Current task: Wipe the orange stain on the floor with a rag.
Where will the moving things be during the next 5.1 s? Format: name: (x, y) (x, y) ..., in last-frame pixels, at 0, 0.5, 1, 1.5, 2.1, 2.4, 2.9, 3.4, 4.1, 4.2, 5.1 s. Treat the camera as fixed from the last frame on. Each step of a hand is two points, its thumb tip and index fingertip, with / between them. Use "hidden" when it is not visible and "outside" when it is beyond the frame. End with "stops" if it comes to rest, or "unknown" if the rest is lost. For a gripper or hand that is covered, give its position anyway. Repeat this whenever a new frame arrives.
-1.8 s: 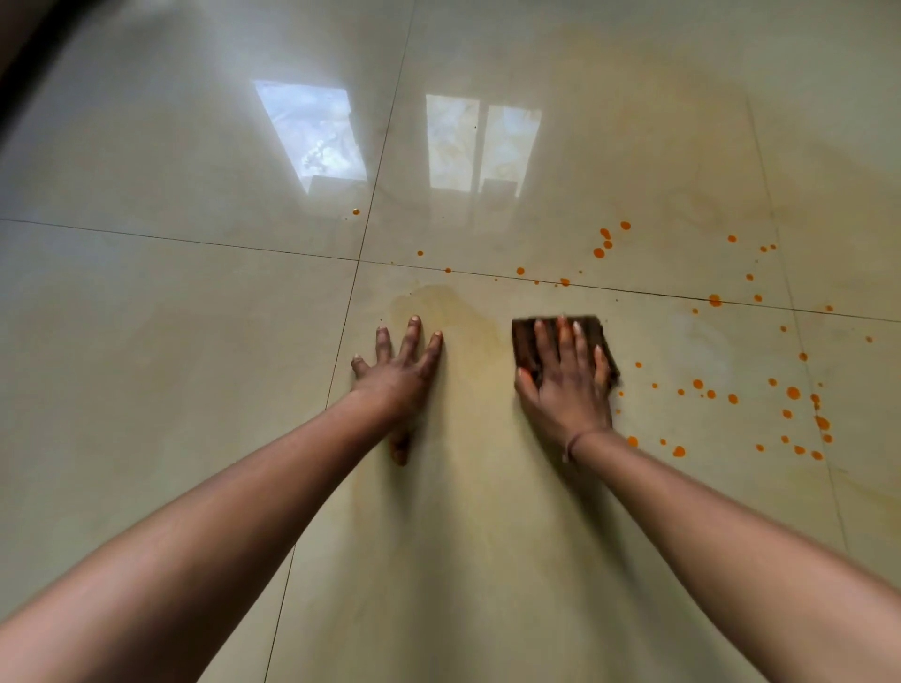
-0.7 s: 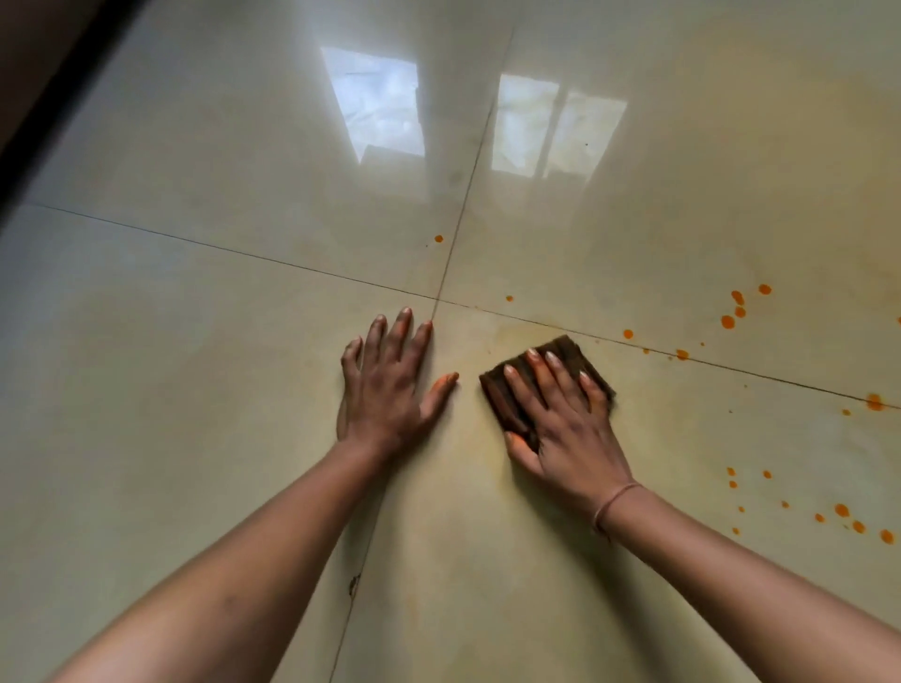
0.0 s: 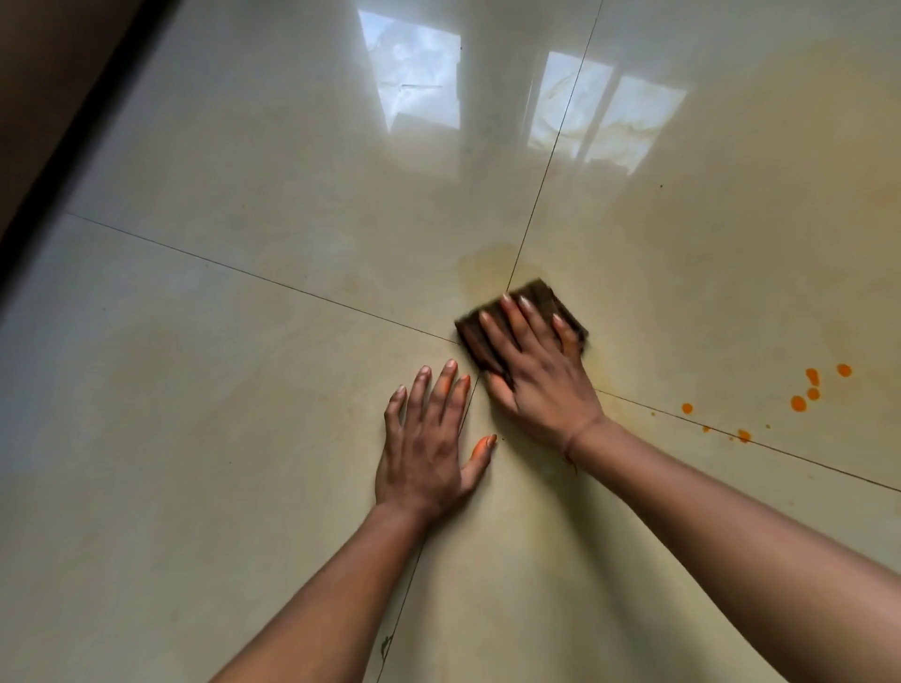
brown striped rag: (521, 332) (579, 392) (659, 569) (756, 561) (752, 509) (797, 518) (717, 417) (719, 469) (793, 549) (837, 549) outside
left hand: (485, 437)/(458, 381) (486, 438)/(460, 373) (493, 431)/(466, 375) (619, 576)/(588, 445) (609, 577)/(587, 445) (652, 604)/(640, 470) (637, 551)/(617, 403) (644, 550)/(620, 403) (641, 556)/(705, 444) (658, 569)/(706, 449) (760, 610)/(808, 484)
right hand: (492, 375)/(491, 318) (545, 427)/(549, 366) (609, 601)/(626, 528) (709, 583)/(723, 512) (711, 547)/(716, 478) (745, 551)/(755, 480) (679, 456)/(683, 393) (695, 529)/(675, 457) (765, 599)/(751, 523) (789, 578)/(796, 508) outside/(848, 644)

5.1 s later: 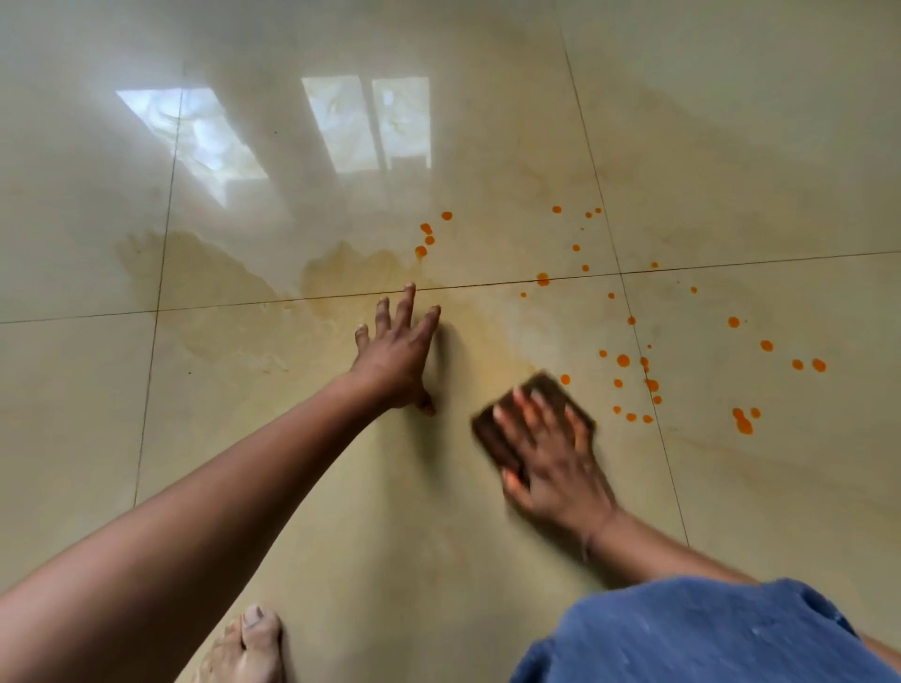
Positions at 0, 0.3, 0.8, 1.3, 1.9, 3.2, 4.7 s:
brown striped rag: (532, 424) (555, 432) (579, 371) (629, 406) (649, 377) (719, 422) (431, 313)
left hand: (429, 409)/(431, 302) (460, 413)/(462, 305) (460, 412)/(463, 305) (518, 428)/(531, 324) (522, 431)/(531, 324) (568, 445)/(575, 341) (262, 342)/(259, 240)
right hand: (506, 467)/(502, 404) (520, 477)/(526, 413) (541, 398)/(557, 344) (590, 429)/(610, 376) (605, 388)/(631, 345) (677, 440)/(699, 387) (429, 363)/(404, 317)

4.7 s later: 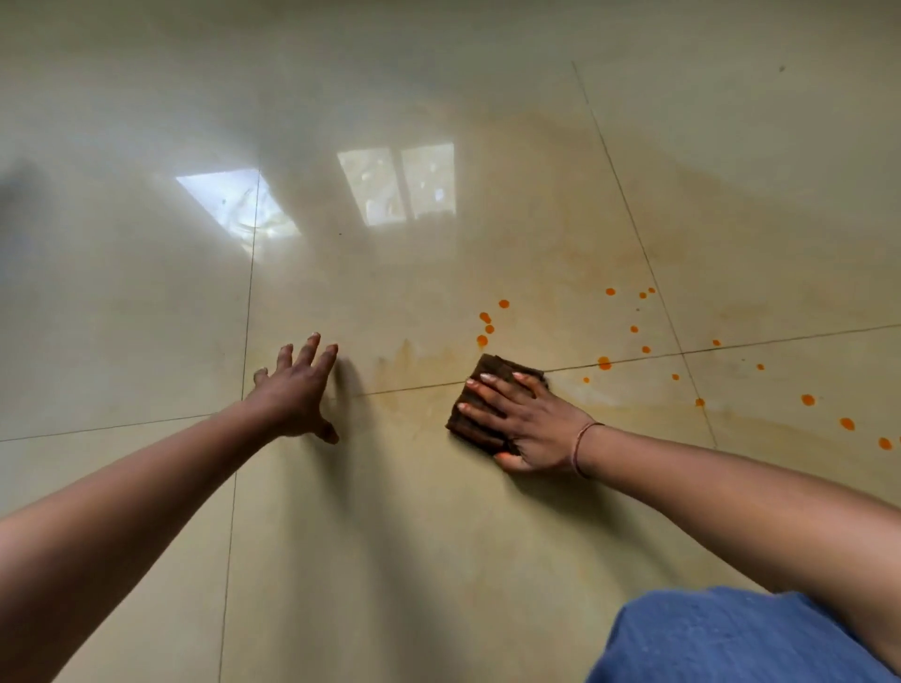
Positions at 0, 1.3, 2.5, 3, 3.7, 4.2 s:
brown striped rag: (496, 403) (361, 389) (309, 499) (435, 390) (495, 372) (534, 313)
left hand: (338, 440)/(332, 340) (296, 399)/(299, 300) (295, 393)/(299, 299) (351, 384)/(375, 291) (391, 354)/(409, 271) (395, 360)/(409, 272)
right hand: (498, 454)/(469, 406) (345, 440)/(329, 387) (301, 567)/(270, 509) (412, 427)/(411, 374) (458, 395)/(476, 352) (498, 325)/(519, 287)

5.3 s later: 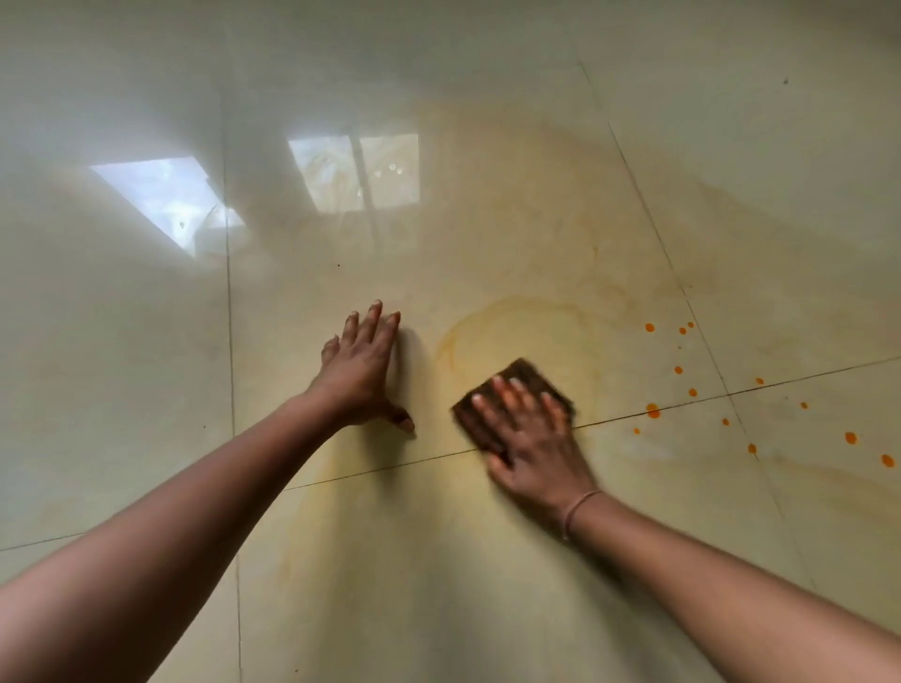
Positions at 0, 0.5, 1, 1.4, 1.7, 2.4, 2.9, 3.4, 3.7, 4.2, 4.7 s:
brown striped rag: (512, 408) (464, 379) (413, 346) (347, 359) (364, 448) (344, 392) (349, 532) (402, 376) (381, 385) (520, 302) (561, 381)
left hand: (414, 427)/(392, 308) (278, 489)/(249, 355) (234, 481)/(244, 358) (226, 452)/(248, 355) (244, 463)/(250, 348) (248, 460)/(254, 350) (247, 476)/(250, 349) (336, 451)/(312, 324) (337, 450)/(312, 321) (338, 438)/(313, 318) (428, 407)/(442, 309)
right hand: (490, 452)/(483, 392) (435, 420)/(436, 363) (376, 378)/(386, 323) (314, 397)/(314, 341) (342, 508)/(332, 440) (309, 436)/(318, 373) (349, 613)/(308, 539) (389, 424)/(370, 371) (382, 439)/(347, 391) (484, 321)/(498, 278) (523, 407)/(537, 354)

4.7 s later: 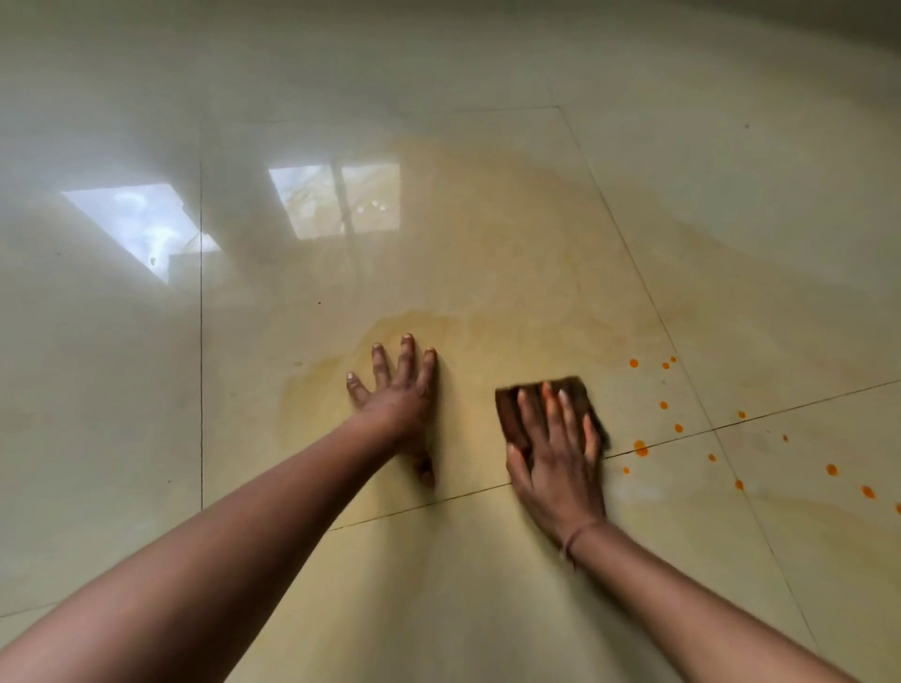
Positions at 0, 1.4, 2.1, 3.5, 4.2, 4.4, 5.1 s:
brown striped rag: (550, 421) (639, 447) (653, 351) (747, 403) (800, 464) (818, 491) (887, 558)
left hand: (414, 451)/(428, 348) (535, 492)/(535, 365) (529, 473)/(542, 356) (652, 480)/(671, 376) (681, 459)/(708, 355) (682, 461)/(744, 383) (757, 498)/(792, 398)
right hand: (512, 449)/(525, 393) (600, 476)/(612, 419) (618, 365)/(634, 327) (710, 413)/(723, 378) (758, 472)/(781, 434) (770, 495)/(800, 463) (829, 551)/(865, 526)

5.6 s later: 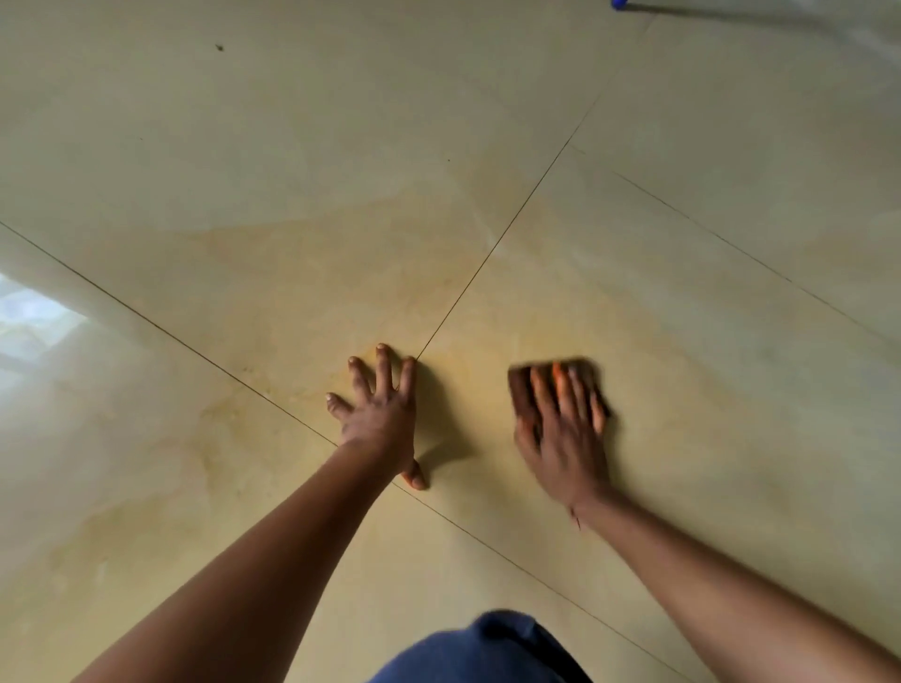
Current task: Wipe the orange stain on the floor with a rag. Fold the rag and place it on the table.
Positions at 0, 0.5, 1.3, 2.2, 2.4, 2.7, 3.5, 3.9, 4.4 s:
brown striped rag: (556, 399) (541, 348) (360, 342) (114, 566) (91, 563) (100, 583) outside (182, 500) (326, 409)
left hand: (421, 485)/(405, 356) (420, 481)/(404, 352) (126, 577)/outside outside (85, 673)/outside (63, 613)/(51, 568) outside outside (160, 572)/(77, 471)
right hand: (521, 424)/(540, 379) (502, 359)/(525, 326) (318, 376)/(335, 328) (133, 617)/(89, 555) (104, 585)/(91, 567) (52, 553)/(63, 558) (134, 491)/(69, 493) (99, 505)/(102, 446) (265, 419)/(291, 350)

